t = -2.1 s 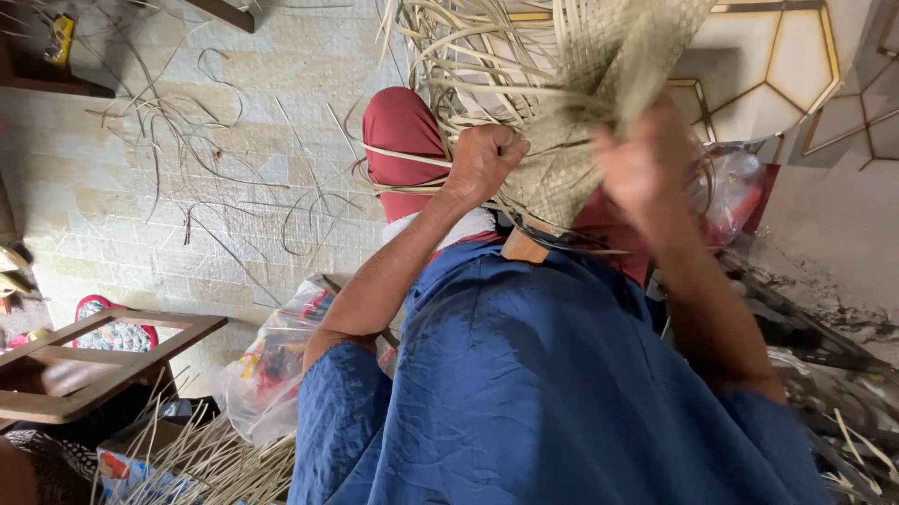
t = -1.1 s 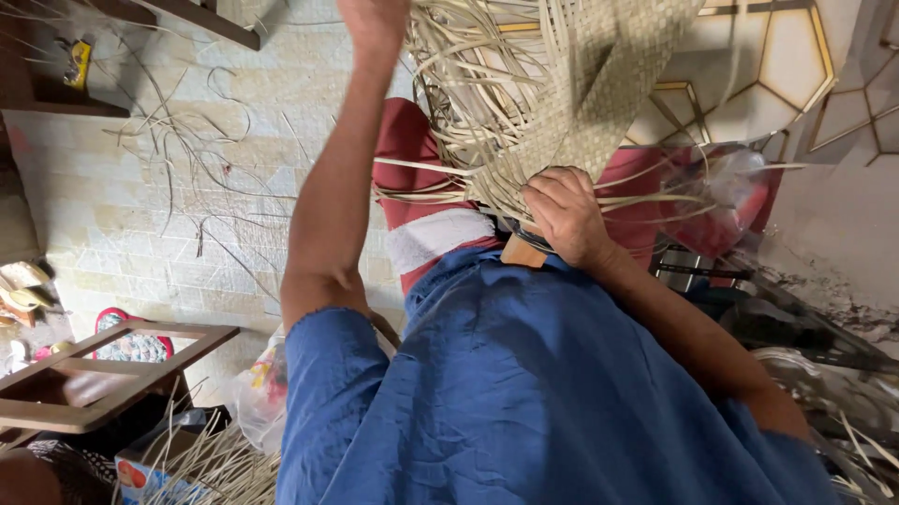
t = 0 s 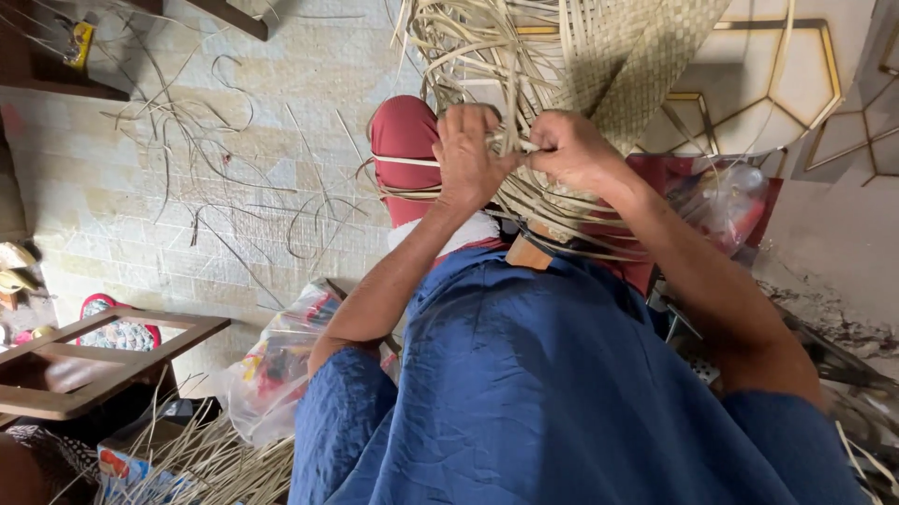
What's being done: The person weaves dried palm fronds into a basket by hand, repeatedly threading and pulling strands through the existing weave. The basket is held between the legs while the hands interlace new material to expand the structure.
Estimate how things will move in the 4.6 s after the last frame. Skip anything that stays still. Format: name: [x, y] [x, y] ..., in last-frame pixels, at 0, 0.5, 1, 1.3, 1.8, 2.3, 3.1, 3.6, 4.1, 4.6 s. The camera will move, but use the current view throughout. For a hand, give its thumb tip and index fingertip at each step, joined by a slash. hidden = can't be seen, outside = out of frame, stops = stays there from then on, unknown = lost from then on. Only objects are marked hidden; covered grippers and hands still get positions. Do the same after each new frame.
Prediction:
left hand: [519, 157]/[489, 127] [523, 132]/[532, 135] [200, 94]/[85, 143] [512, 162]/[484, 144] [489, 166]/[496, 163] [487, 172]/[491, 166] [476, 166]/[482, 172] [502, 162]/[501, 170] [507, 166]/[503, 165] [500, 162]/[489, 176]
right hand: [524, 158]/[533, 147] [537, 159]/[536, 149] [532, 153]/[528, 130] [553, 138]/[549, 128] [552, 139]/[548, 130] [551, 140]/[547, 130] [496, 127]/[498, 127] [517, 161]/[530, 171] [527, 162]/[514, 157] [513, 143]/[507, 142]

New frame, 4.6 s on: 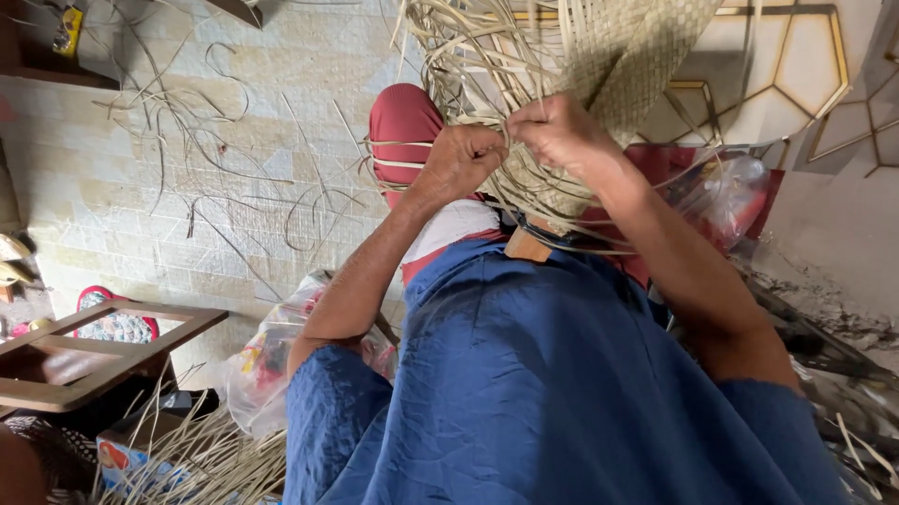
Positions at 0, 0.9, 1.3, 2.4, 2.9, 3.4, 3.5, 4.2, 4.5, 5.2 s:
left hand: [499, 152]/[488, 167] [513, 152]/[493, 162] [514, 146]/[499, 157] [521, 140]/[505, 154] [520, 146]/[506, 154] [515, 150]/[506, 155] [521, 151]/[518, 155] [525, 136]/[499, 150] [523, 141]/[503, 156] [530, 141]/[521, 146]
right hand: [513, 132]/[506, 131] [518, 159]/[529, 166] [535, 149]/[532, 143] [522, 153]/[546, 146] [521, 158]/[544, 156] [546, 120]/[568, 118] [545, 103]/[563, 124] [524, 139]/[545, 138] [524, 108]/[527, 107] [785, 67]/[827, 24]

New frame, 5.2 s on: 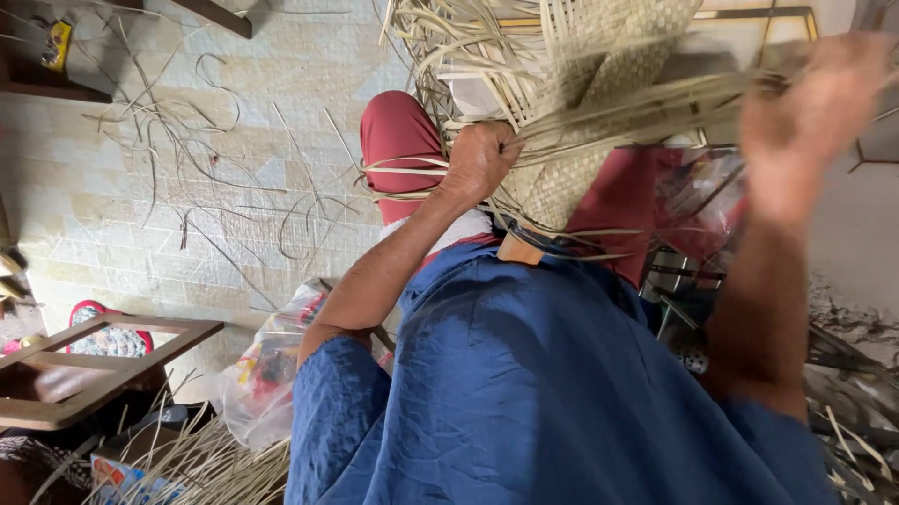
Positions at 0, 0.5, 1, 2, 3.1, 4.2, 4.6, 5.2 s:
left hand: [519, 143]/[511, 149] [520, 147]/[519, 121] outside/[406, 18] [528, 144]/[503, 156] [513, 130]/[486, 139] [467, 141]/[459, 135] [505, 151]/[485, 144] [481, 145]/[488, 144]
right hand: [764, 66]/[803, 23] [514, 192]/[518, 175] [524, 192]/[519, 191] [525, 152]/[516, 122] [526, 162]/[522, 148] [541, 133]/[540, 114] stops

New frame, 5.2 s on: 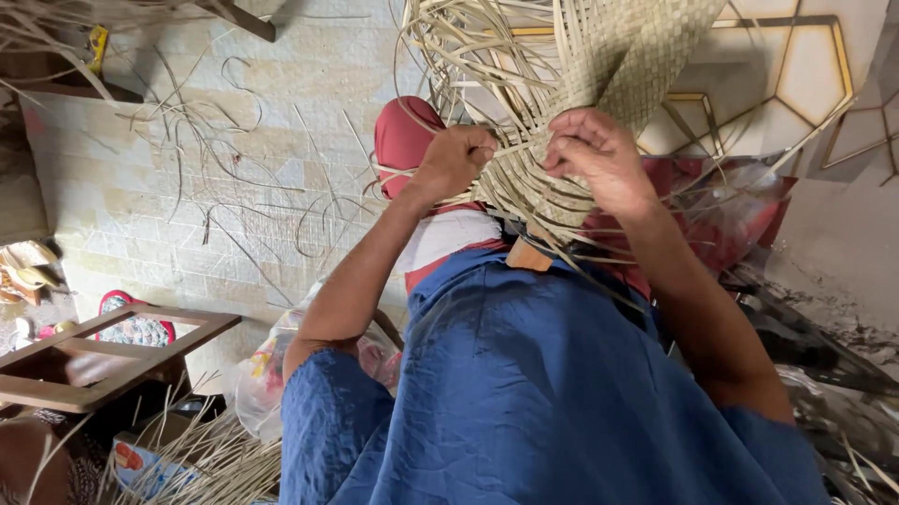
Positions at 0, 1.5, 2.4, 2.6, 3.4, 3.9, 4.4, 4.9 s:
left hand: [493, 151]/[500, 150] [510, 159]/[506, 164] [509, 159]/[492, 168] [507, 156]/[481, 169] [520, 152]/[494, 165] [520, 159]/[486, 161] [517, 149]/[494, 162] [530, 149]/[500, 160]
right hand: [556, 141]/[553, 123] [518, 165]/[518, 170] [522, 95]/[506, 97] [513, 140]/[506, 143] [527, 171]/[535, 177] [538, 134]/[516, 125] [526, 130]/[537, 119] [543, 148]/[562, 161]

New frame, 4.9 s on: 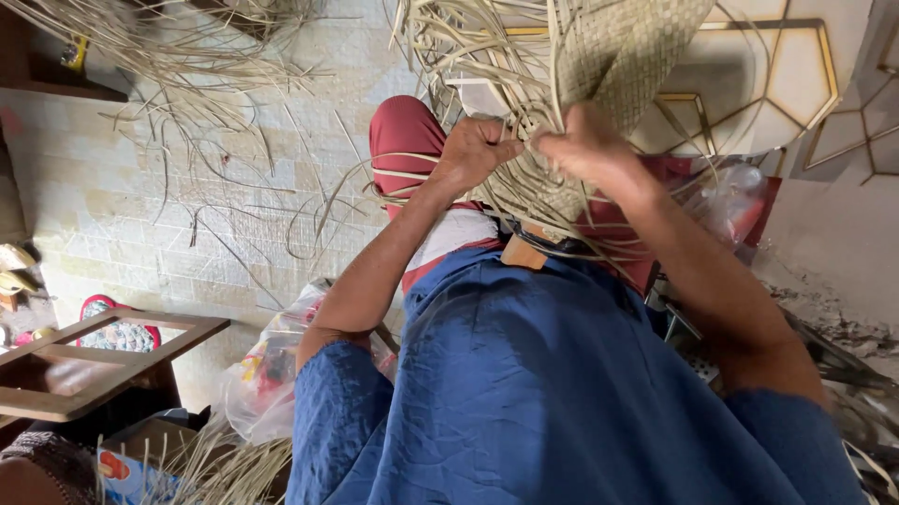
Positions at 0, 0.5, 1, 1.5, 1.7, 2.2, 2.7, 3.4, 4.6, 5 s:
left hand: [526, 146]/[496, 157] [529, 144]/[512, 155] [524, 143]/[516, 154] [526, 150]/[505, 157] [524, 144]/[514, 151] [530, 130]/[489, 149] [523, 145]/[508, 152] [517, 92]/[503, 110] [504, 149]/[495, 147] [522, 146]/[508, 157]
right hand: [539, 145]/[558, 158] [532, 164]/[537, 170] [537, 154]/[560, 169] [539, 120]/[538, 116] [527, 129]/[554, 129] [535, 176]/[547, 181] [778, 97]/[816, 86] [532, 194]/[531, 181] [532, 179]/[537, 190] [532, 183]/[535, 194]

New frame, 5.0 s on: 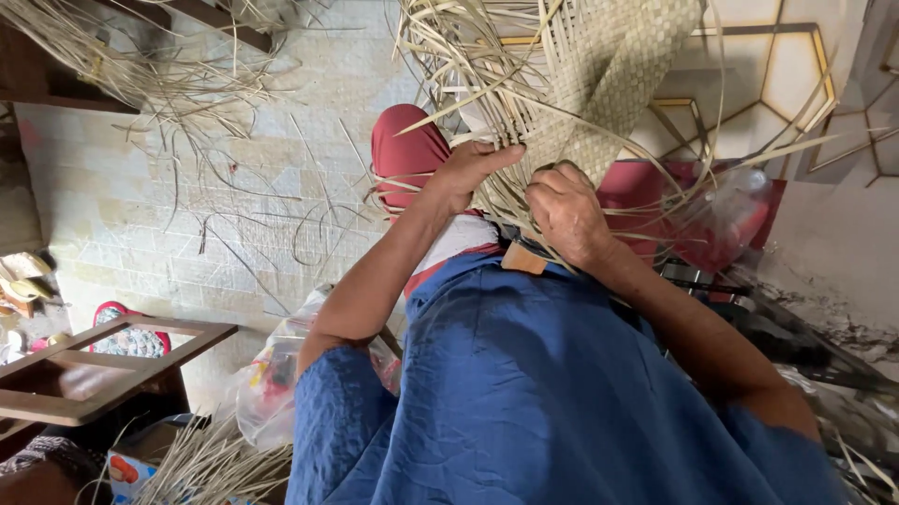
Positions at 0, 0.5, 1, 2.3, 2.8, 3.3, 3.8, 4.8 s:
left hand: [518, 151]/[505, 162] [521, 153]/[512, 143] [509, 134]/[489, 151] [506, 160]/[487, 156] [491, 153]/[498, 150] [487, 151]/[501, 157] [502, 153]/[500, 157] [508, 149]/[495, 164]
right hand: [527, 188]/[530, 198] [524, 149]/[512, 135] [529, 154]/[540, 145] [550, 137]/[552, 123] [542, 141]/[537, 128] [506, 116]/[519, 134] [517, 167]/[522, 179] [519, 140]/[532, 140]

